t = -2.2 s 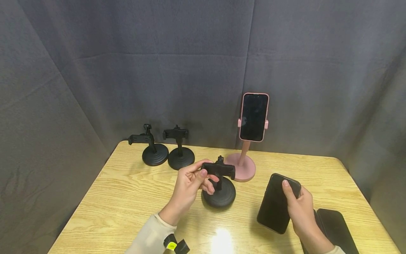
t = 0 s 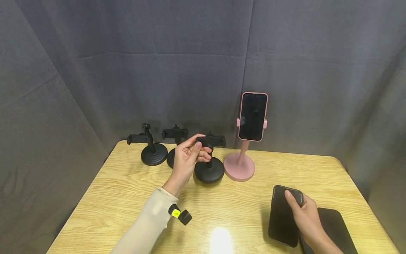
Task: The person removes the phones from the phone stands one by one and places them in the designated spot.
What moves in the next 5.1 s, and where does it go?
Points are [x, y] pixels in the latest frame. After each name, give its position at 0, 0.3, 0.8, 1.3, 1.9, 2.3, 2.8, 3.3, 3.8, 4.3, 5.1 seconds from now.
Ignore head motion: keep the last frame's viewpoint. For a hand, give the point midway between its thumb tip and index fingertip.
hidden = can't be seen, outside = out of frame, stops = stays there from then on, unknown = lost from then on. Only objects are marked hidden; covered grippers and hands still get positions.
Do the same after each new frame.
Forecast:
black smartphone: [285, 215] [286, 217] [288, 219] [289, 220] [289, 226] [289, 227] [289, 228] [287, 230] stops
right hand: [284, 195] [281, 195] [281, 197] [281, 195] [285, 195] [284, 194] [280, 195] [277, 200] stops

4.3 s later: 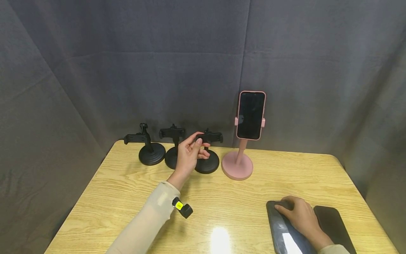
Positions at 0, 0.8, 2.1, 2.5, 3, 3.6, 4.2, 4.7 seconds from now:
left hand: [204, 135] [204, 135] [204, 135] [204, 135] [204, 135] [200, 139] [200, 147] [201, 153]
right hand: [275, 199] [274, 201] [274, 201] [274, 201] [274, 201] [276, 194] [271, 190] [264, 192]

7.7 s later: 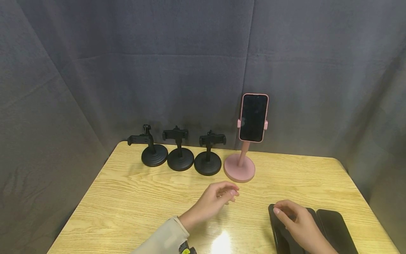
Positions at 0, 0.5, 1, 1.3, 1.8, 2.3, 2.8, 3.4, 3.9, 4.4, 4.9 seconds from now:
pink phone stand: [244, 152] [244, 152] [244, 152] [244, 152] [244, 152] [244, 152] [244, 152] [244, 152] [244, 152] [247, 154] [251, 157]
smartphone in a pink case: [254, 118] [254, 118] [254, 118] [254, 118] [254, 118] [254, 118] [254, 118] [254, 118] [254, 117] [259, 120] [263, 120]
left hand: [236, 186] [236, 178] [236, 174] [238, 170] [242, 162] [242, 152] [242, 142] [244, 132] [242, 128] stops
right hand: [270, 203] [266, 198] [265, 194] [263, 190] [262, 178] [261, 164] [263, 151] [263, 131] [264, 125] [267, 127] [271, 128]

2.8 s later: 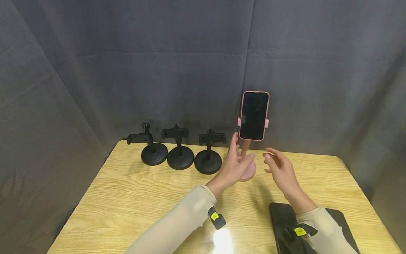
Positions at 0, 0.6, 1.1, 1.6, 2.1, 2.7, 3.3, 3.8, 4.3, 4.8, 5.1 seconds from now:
pink phone stand: [245, 150] [245, 150] [245, 150] [248, 152] [252, 156] [247, 164] [240, 173] [231, 178] [222, 182] [215, 187] [212, 189]
smartphone in a pink case: [254, 116] [254, 116] [254, 116] [260, 118] [264, 119] [264, 123] [254, 130] [243, 136] [230, 142] [221, 149] [218, 152]
left hand: [243, 141] [244, 130] [242, 126] [245, 128] [244, 127] [243, 128] [235, 134] [225, 139] [214, 145] [206, 151] [204, 154]
right hand: [263, 149] [264, 130] [264, 123] [268, 125] [272, 126] [272, 133] [264, 139] [256, 145] [244, 150] [236, 155] [233, 158]

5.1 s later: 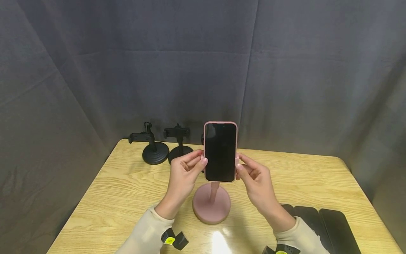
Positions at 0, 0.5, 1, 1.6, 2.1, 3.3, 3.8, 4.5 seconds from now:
right hand: [235, 158] [234, 159] [233, 157] [223, 136] [217, 137] [220, 137] stops

